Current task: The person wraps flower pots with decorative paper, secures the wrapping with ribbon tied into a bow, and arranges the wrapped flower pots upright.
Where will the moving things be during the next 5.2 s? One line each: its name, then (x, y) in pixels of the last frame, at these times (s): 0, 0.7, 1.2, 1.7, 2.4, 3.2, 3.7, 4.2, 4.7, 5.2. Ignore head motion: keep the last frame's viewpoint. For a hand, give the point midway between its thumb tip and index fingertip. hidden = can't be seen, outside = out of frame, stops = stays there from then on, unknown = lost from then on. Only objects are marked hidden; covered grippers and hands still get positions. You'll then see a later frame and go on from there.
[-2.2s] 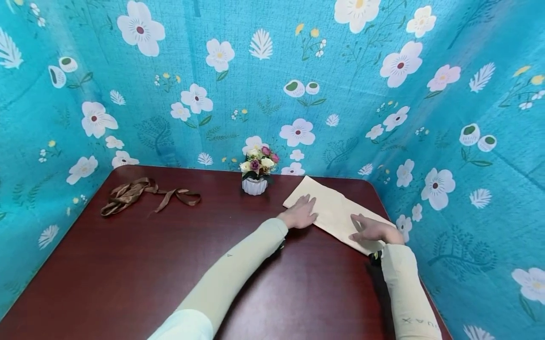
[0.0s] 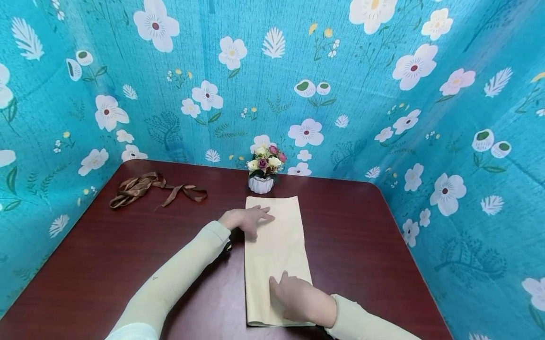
cream and green wrapping paper: (276, 253) (275, 253) (274, 253) (274, 252) (271, 253) (263, 268) (248, 256) (245, 255) (253, 255) (257, 255)
left hand: (270, 229) (261, 235) (256, 243) (256, 245) (257, 243) (257, 222) (231, 225) (220, 224) (214, 228) (213, 225)
right hand: (283, 297) (303, 241) (304, 249) (304, 248) (296, 241) (252, 238) (252, 240) (268, 258) (285, 259) unknown

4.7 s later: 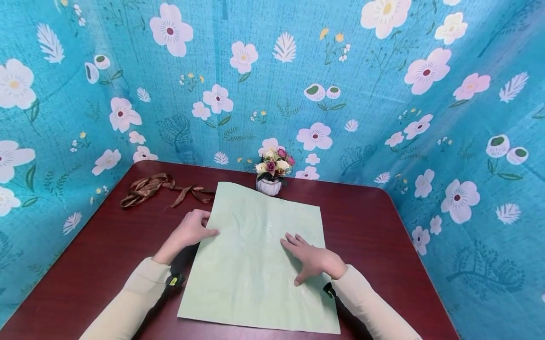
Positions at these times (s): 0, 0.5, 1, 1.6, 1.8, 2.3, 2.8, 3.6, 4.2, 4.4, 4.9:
left hand: (222, 230) (220, 227) (241, 241) (244, 248) (243, 248) (243, 246) (243, 245) (241, 250) (231, 275) (232, 279) (240, 286)

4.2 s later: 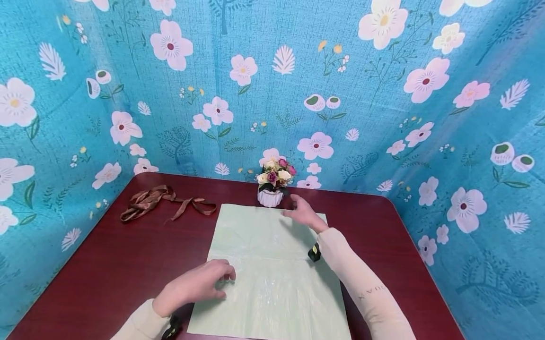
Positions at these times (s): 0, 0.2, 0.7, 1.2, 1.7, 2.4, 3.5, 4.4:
cream and green wrapping paper: (271, 265) (271, 265) (271, 265) (266, 266) (268, 265) (272, 257) (275, 246) (276, 247)
white pot of flowers: (272, 185) (272, 185) (271, 186) (271, 186) (270, 187) (263, 194) (245, 213) (250, 221)
left hand: (233, 289) (233, 293) (241, 300) (243, 303) (245, 304) (248, 290) (255, 274) (255, 274)
right hand: (291, 204) (284, 200) (277, 194) unknown

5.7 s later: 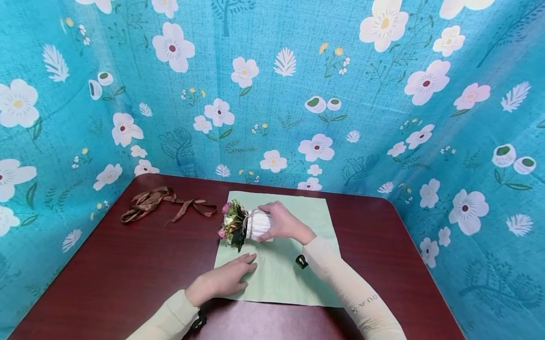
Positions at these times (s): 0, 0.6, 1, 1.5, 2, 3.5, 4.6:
white pot of flowers: (246, 224) (243, 225) (236, 218) (244, 219) (243, 218) (240, 217) (237, 218)
left hand: (256, 276) (265, 256) (272, 228) (273, 227) (271, 229) (270, 227) (272, 224)
right hand: (262, 224) (265, 224) (265, 223) (269, 222) (310, 210) (335, 234) (309, 209)

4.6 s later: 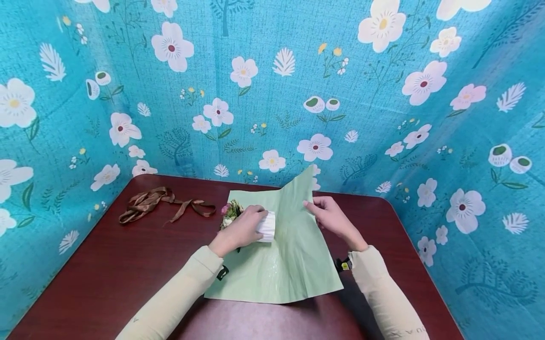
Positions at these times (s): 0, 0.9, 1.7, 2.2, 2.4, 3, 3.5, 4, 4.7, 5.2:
cream and green wrapping paper: (283, 246) (272, 246) (254, 242) (252, 244) (251, 243) (250, 244) (254, 249) (255, 248) stops
white pot of flowers: (238, 217) (224, 230) (224, 230) (224, 230) (224, 230) (217, 230) (221, 205) (224, 206) (229, 199) (231, 198)
left hand: (271, 224) (259, 198) (253, 205) (246, 209) (245, 208) (244, 204) (263, 221) (260, 229) stops
right hand: (309, 208) (268, 212) (269, 215) (264, 220) (262, 221) (263, 223) (262, 222) (263, 222) (268, 223) (268, 228)

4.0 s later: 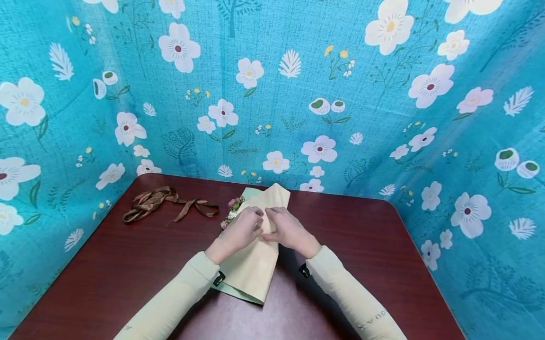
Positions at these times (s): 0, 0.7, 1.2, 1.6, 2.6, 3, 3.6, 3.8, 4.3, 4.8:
cream and green wrapping paper: (259, 249) (260, 249) (261, 245) (263, 245) (263, 236) (257, 241) (255, 226) (258, 227) (262, 227) (273, 227)
white pot of flowers: (235, 208) (239, 201) (242, 200) (241, 201) (238, 203) (235, 204) (245, 200) (254, 199) (264, 199) (281, 198)
right hand: (267, 223) (271, 224) (272, 229) (274, 229) (270, 224) (264, 227) (264, 230) (266, 233) (274, 231) (284, 232)

